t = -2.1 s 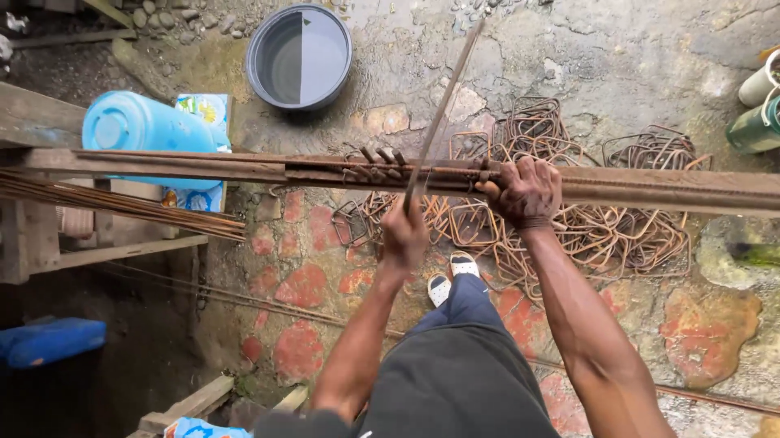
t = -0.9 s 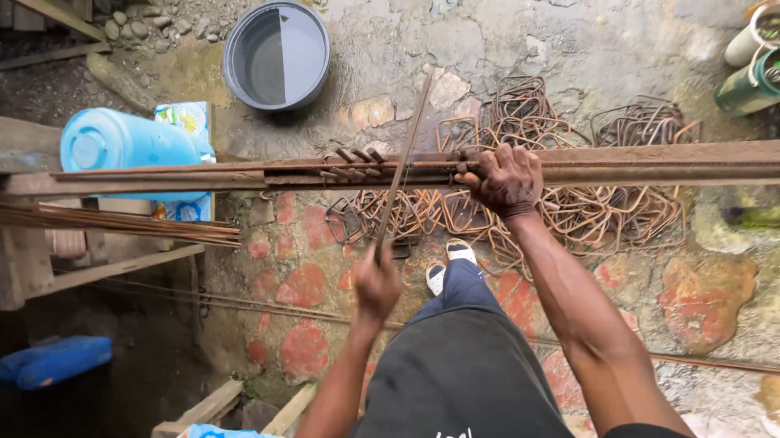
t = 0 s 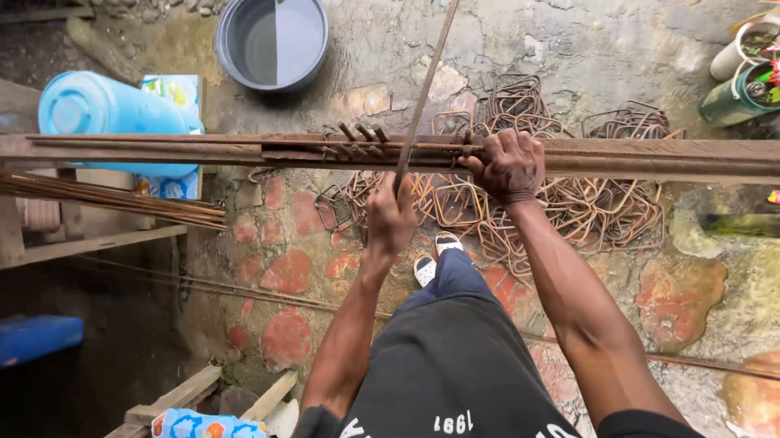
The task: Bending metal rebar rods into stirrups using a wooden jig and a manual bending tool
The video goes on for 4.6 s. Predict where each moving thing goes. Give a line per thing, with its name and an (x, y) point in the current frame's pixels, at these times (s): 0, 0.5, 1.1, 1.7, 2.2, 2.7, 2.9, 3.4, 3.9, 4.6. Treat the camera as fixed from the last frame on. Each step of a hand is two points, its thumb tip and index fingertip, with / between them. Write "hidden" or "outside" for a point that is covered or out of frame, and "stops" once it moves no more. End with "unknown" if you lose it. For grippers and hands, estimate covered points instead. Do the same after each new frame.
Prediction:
hacksaw with bent rebar frame: (425, 91) (431, 65) (430, 87) (410, 148) (397, 181) (420, 108) (395, 205) (422, 114) (433, 90) (416, 143)
long rusty rebar rod: (429, 146) (438, 141) (435, 148) (431, 156) (431, 153) (431, 152) (436, 157) (432, 159) (382, 160) (321, 149)
left hand: (403, 190)/(407, 208) (412, 159)/(414, 183) (407, 190)/(408, 212) (393, 227)/(398, 235) (379, 270)/(379, 300) (401, 204)/(408, 223) (379, 290)/(375, 311) (403, 200)/(404, 221) (438, 190)/(436, 175) (419, 205)/(418, 209)
right hand: (467, 165)/(488, 157) (467, 167)/(492, 153) (463, 167)/(491, 155) (461, 169)/(488, 156) (464, 172)/(492, 161) (463, 175)/(491, 161) (461, 171)/(490, 158) (459, 169)/(492, 159) (476, 157)/(504, 143) (443, 169)/(469, 166)

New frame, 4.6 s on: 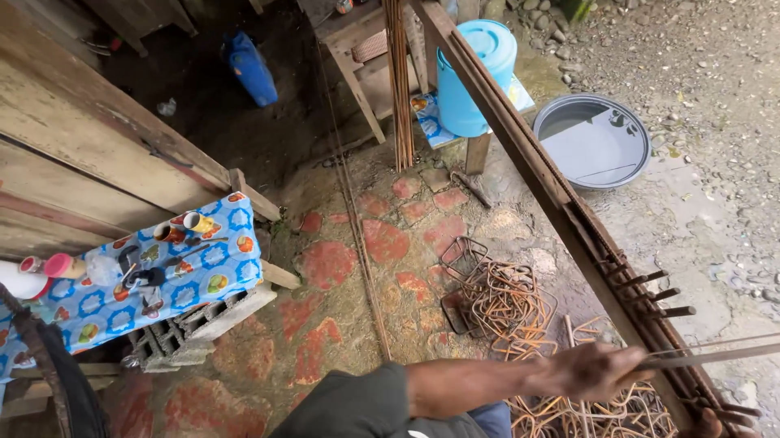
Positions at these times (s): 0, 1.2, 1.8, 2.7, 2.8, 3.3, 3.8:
hacksaw with bent rebar frame: (717, 354) (759, 335) outside (711, 348) (637, 356) (750, 343) outside
long rusty rebar rod: (603, 249) (674, 366) (682, 368) (678, 362) (677, 366) (683, 363) (632, 306)
left hand: (642, 378)/(631, 376) (652, 349)/(637, 350) (674, 357)/(650, 364) (609, 368)/(590, 374) (559, 372)/(536, 378) (644, 357)/(622, 365) (633, 379)/(628, 382)
right hand: (672, 382)/(687, 408) (700, 416)/(721, 436) (692, 414)/(710, 434) (692, 412)/(716, 436) (697, 417)/outside (698, 416)/outside (709, 422)/outside

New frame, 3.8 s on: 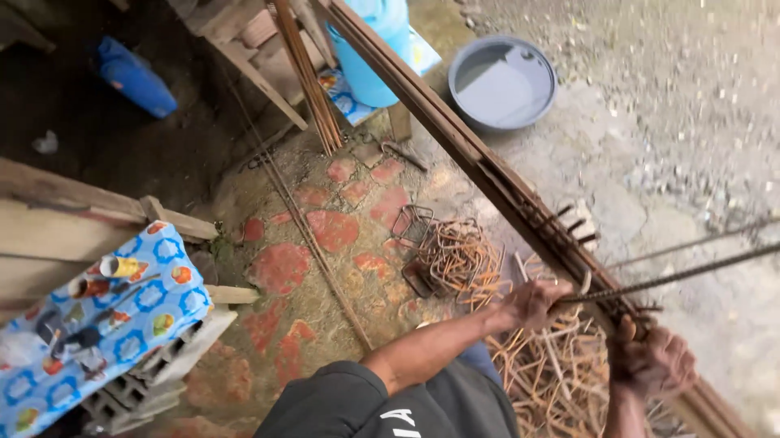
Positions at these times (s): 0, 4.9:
left hand: (566, 302)/(563, 305) (628, 285)/(651, 294)

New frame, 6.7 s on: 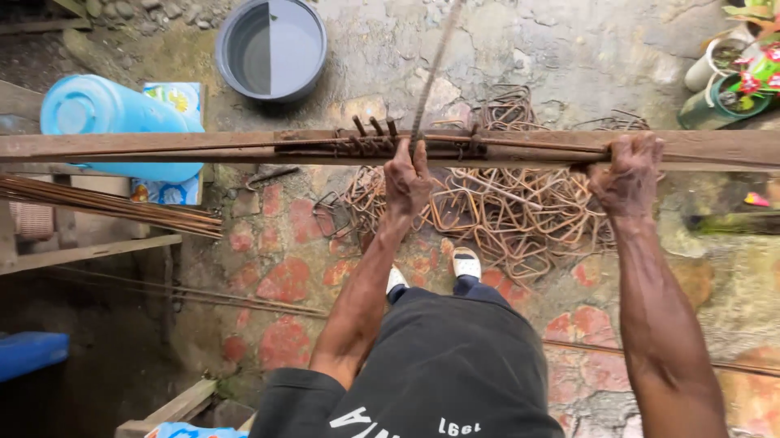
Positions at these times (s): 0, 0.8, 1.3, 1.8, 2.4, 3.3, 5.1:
hacksaw with bent rebar frame: (433, 75) (420, 122) (431, 93) (400, 175) (400, 201) (415, 114) (405, 175)
long rusty rebar rod: (433, 137) (439, 130) (454, 134) (480, 108) (447, 121) (429, 143) (485, 125)
left hand: (422, 146)/(423, 152) (402, 212)/(406, 223) (420, 152)/(418, 161) (377, 252)/(380, 260) (378, 282)/(381, 293) (410, 191)/(418, 189) (388, 254)/(394, 242)
right hand: (595, 156)/(620, 145) (582, 157)/(612, 149) (585, 157)/(609, 148) (582, 158)/(608, 151) (588, 161)/(611, 151) (572, 155)/(614, 153) (581, 156)/(610, 157)

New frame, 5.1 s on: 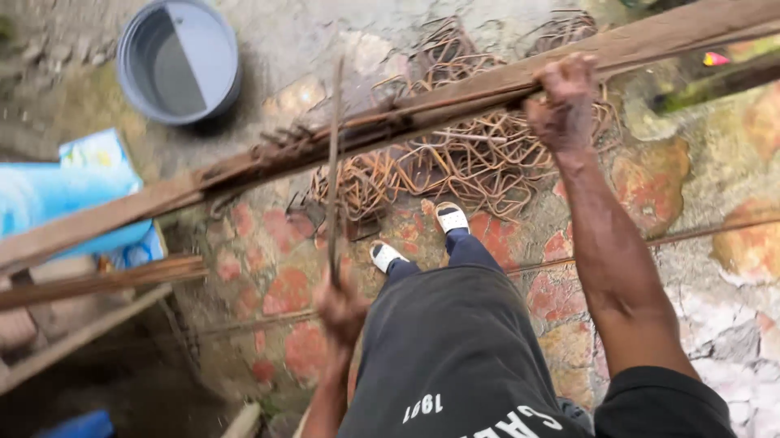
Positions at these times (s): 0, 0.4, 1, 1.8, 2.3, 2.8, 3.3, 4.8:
hacksaw with bent rebar frame: (334, 170) (330, 211) (328, 119) (333, 185) (335, 139) (332, 93) (338, 89) (335, 197)
left hand: (343, 258)/(348, 241) (354, 285)/(364, 302) (341, 210)/(349, 214) (339, 278)/(340, 301) (342, 225)/(352, 234) (346, 163)/(355, 180) (356, 180)/(364, 194) (345, 284)/(347, 278)

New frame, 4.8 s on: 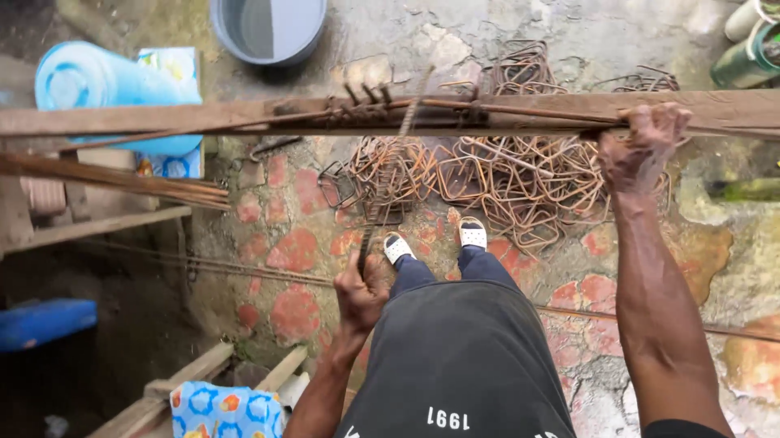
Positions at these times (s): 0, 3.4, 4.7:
hacksaw with bent rebar frame: (392, 168) (297, 68) (273, 48)
long rusty rebar rod: (436, 103) (461, 115) (500, 108)
left hand: (376, 251)/(378, 248) (287, 108)/(289, 87) (290, 109)/(295, 105)
right hand: (583, 120)/(624, 120) (766, 250)/outside (490, 328)/(496, 336)

